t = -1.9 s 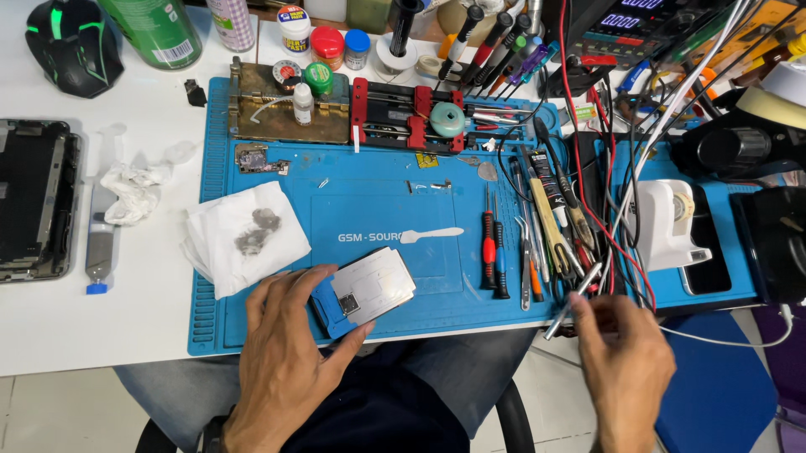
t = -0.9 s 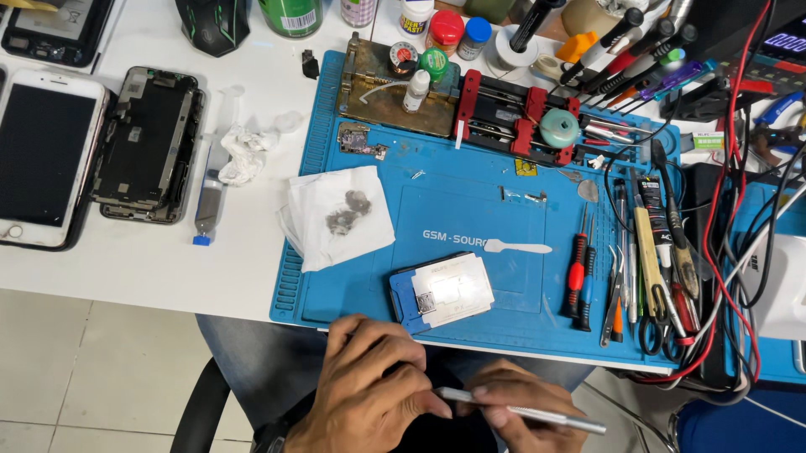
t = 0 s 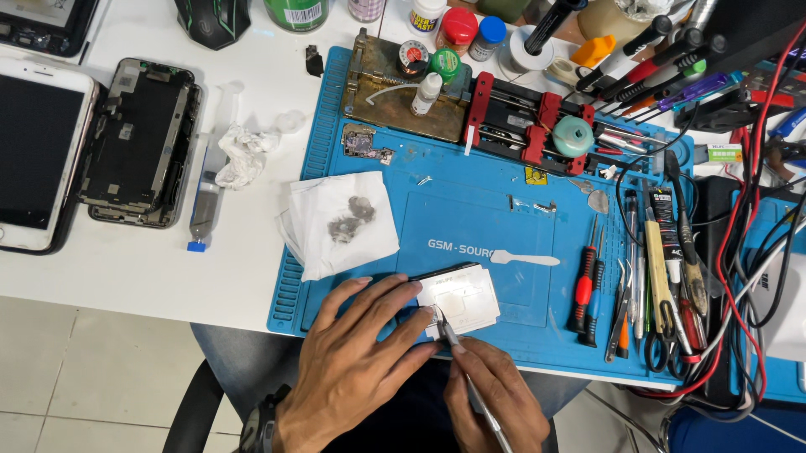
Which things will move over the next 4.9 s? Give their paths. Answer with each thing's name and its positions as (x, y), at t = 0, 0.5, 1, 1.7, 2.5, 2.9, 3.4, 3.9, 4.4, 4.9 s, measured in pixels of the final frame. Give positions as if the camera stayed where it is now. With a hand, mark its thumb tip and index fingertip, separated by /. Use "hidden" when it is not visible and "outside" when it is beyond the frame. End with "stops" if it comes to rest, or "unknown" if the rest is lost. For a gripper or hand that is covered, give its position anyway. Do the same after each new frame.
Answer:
silver craft knife: (474, 388) (469, 395) (466, 400) (467, 403) (469, 394) (467, 394) (467, 403) (477, 408) (466, 396) (471, 414)
right hand: (454, 363)/(455, 345) (446, 361)/(445, 348) (443, 366)/(443, 352) (445, 382)/(449, 357) (448, 366)/(448, 347) (445, 362)/(446, 348) (450, 381)/(449, 357) (462, 393)/(465, 369) (444, 367)/(448, 351) (450, 382)/(450, 367)

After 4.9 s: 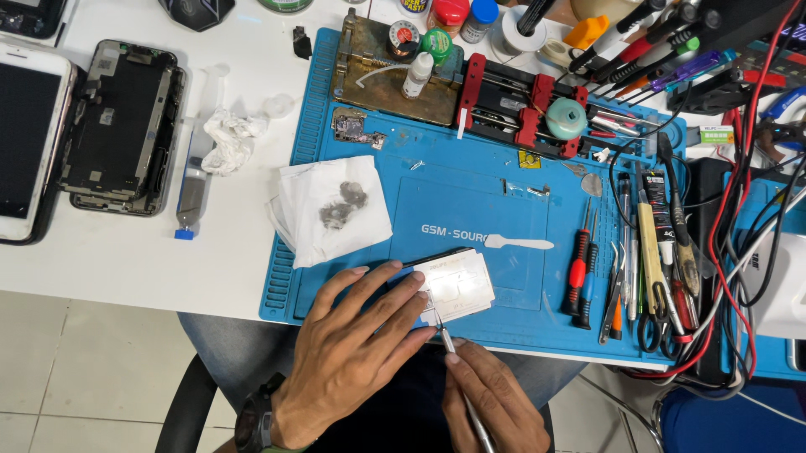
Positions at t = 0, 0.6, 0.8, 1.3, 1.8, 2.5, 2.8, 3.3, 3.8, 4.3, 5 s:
silver craft knife: (467, 399) (550, 387) (548, 351) (526, 353) (514, 321) (509, 303) (512, 306) (487, 354) (481, 365) (462, 381) (472, 396)
left hand: (433, 327)/(424, 297) (456, 351)/(443, 340) (440, 336)/(399, 254) (448, 367)/(437, 289) (404, 309)/(399, 305) (428, 326)/(418, 297) stops
right hand: (446, 368)/(446, 353) (538, 380)/(550, 368) (506, 345)/(513, 329) (488, 358)/(479, 355) (485, 326)/(483, 315) (482, 310)/(478, 300) (483, 312)/(480, 301) (461, 343)/(460, 326) (454, 346)/(458, 331) (442, 363)/(444, 345) (458, 378)/(461, 364)

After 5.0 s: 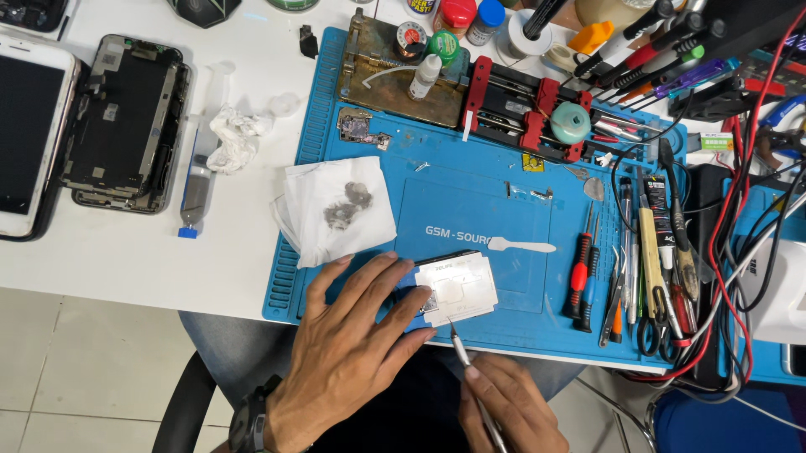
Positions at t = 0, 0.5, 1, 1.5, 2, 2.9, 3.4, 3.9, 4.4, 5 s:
silver craft knife: (477, 399) (568, 395) (648, 274) (628, 271) stops
left hand: (433, 329)/(426, 294) (467, 397)/(482, 367) (433, 333)/(422, 264) (429, 330)/(420, 281) (426, 328)/(418, 280) (417, 328)/(418, 277) (422, 328)/(418, 278) (427, 328)/(419, 278) (418, 329)/(417, 277) (415, 329)/(417, 276)
right hand: (462, 381)/(465, 366) (559, 390)/(569, 368) (630, 275)/(650, 251) (409, 354)/(483, 293) (411, 351)/(480, 299) (415, 343)/(475, 296) (429, 326)/(479, 286) (440, 317)/(495, 279) (421, 331)/(458, 294) (417, 330)/(452, 298)

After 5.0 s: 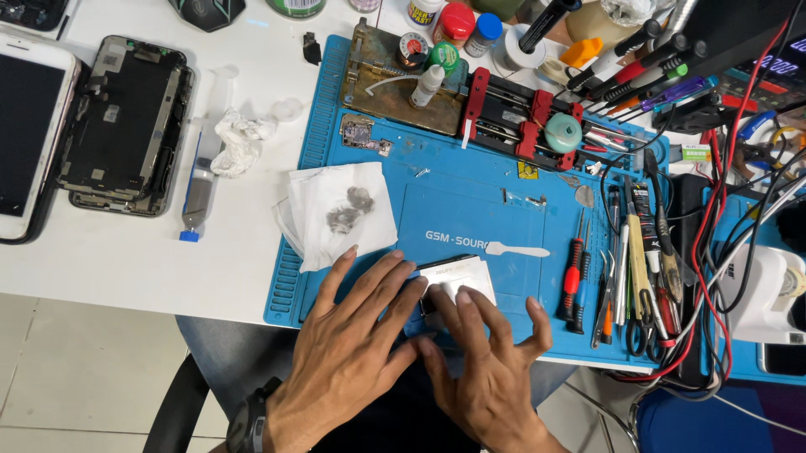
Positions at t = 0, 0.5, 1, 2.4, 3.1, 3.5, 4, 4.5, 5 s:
left hand: (421, 333)/(424, 280) (428, 332)/(427, 282) (430, 329)/(427, 280) (363, 253)/(349, 206) (444, 336)/(412, 277) (369, 251)/(337, 199) (366, 251)/(338, 200) (442, 336)/(416, 282) (440, 330)/(420, 281)
right hand: (422, 333)/(459, 302) (436, 335)/(463, 300) (449, 339)/(458, 299) (472, 221)/(465, 163) (448, 260)/(449, 211) (382, 208)/(352, 167) (394, 216)/(383, 154) (500, 235)/(490, 169) (480, 298)/(483, 259)

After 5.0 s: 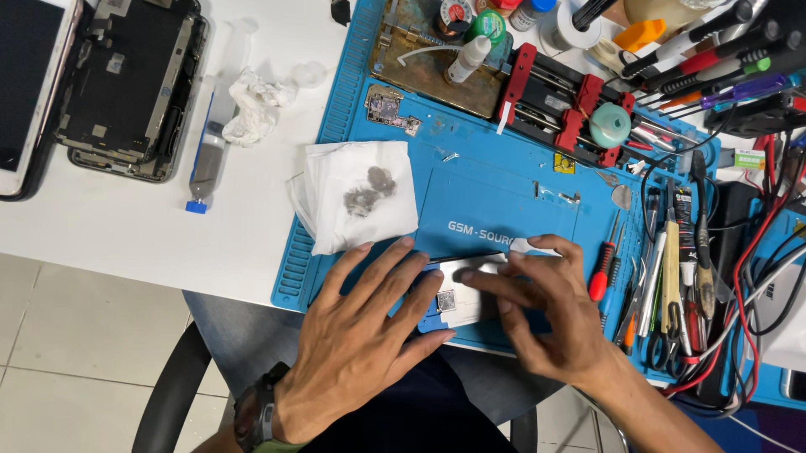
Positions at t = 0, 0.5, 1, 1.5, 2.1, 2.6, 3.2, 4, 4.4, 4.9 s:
left hand: (456, 330)/(439, 276) (455, 328)/(441, 273) (456, 330)/(440, 274) (455, 327)/(438, 276) (455, 328)/(438, 277) (454, 328)/(436, 278) (456, 330)/(439, 276) (455, 332)/(439, 279) (455, 330)/(440, 279) (342, 225)/(330, 173)
right hand: (502, 300)/(512, 260) (504, 299)/(492, 277) (502, 298)/(485, 271) (508, 296)/(480, 282) (509, 307)/(478, 287) (474, 354)/(476, 270) (464, 373)/(467, 283) (461, 369)/(471, 302) (469, 381)/(474, 311) (519, 347)/(556, 334)

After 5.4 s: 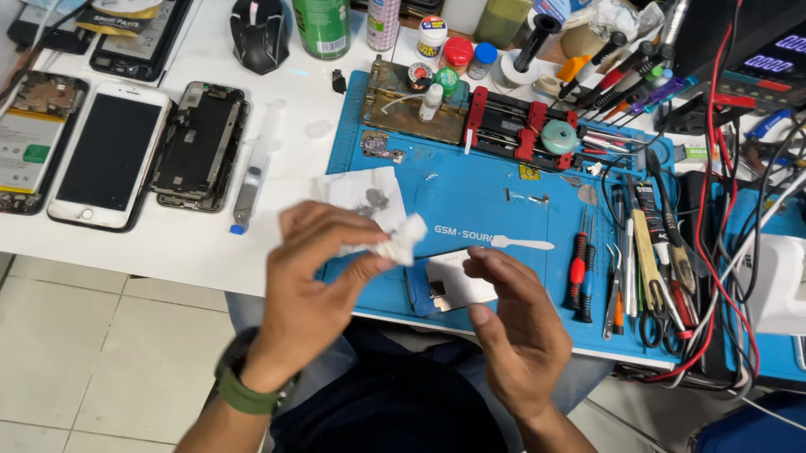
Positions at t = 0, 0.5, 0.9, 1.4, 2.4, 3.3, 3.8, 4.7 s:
crumpled white tissue: (395, 243) (450, 357) (477, 323) (453, 266) (446, 273) (450, 284) stops
left hand: (395, 264)/(386, 242) (452, 369)/(458, 342) (447, 351)/(466, 348) (441, 307)/(424, 275) stops
right hand: (478, 308)/(492, 263) (457, 368)/(457, 359) (481, 331)/(482, 316) (464, 287)/(423, 273) (462, 291)/(443, 282) (478, 312)/(451, 304) (481, 314)/(447, 295) (455, 290)/(453, 281)

